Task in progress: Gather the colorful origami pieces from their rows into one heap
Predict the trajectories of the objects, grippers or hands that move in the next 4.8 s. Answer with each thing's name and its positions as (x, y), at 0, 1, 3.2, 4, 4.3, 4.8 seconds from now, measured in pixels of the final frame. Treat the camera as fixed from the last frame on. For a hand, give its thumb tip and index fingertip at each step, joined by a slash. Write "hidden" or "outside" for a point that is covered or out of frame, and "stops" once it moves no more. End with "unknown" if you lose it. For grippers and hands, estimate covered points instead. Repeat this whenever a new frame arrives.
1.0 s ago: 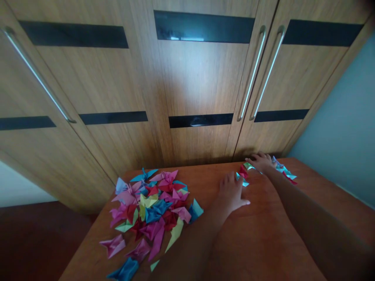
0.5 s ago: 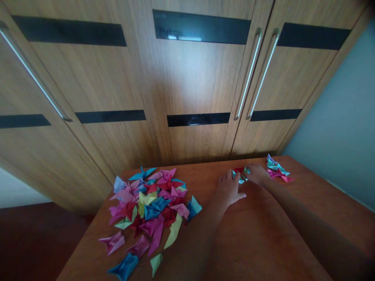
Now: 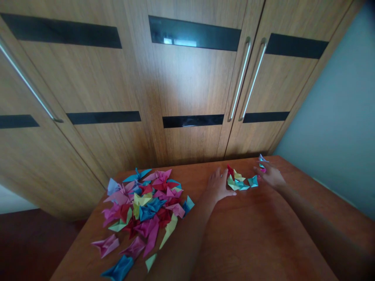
bunch of green, yellow, red and teal origami: (238, 181) (230, 180) hidden hidden hidden hidden
bunch of light blue and red origami: (262, 160) (262, 160) (256, 168) (226, 197) (191, 200) hidden
left hand: (236, 196)/(228, 169) (233, 190)/(234, 177) (181, 264)/(189, 257) (177, 267)/(188, 263) (175, 267)/(188, 262) (138, 252)/(149, 239)
right hand: (254, 168)/(254, 163) (234, 175)/(230, 170) (257, 171)/(255, 165) (227, 196)/(224, 194) (196, 188)/(193, 189) (177, 186)/(175, 180)

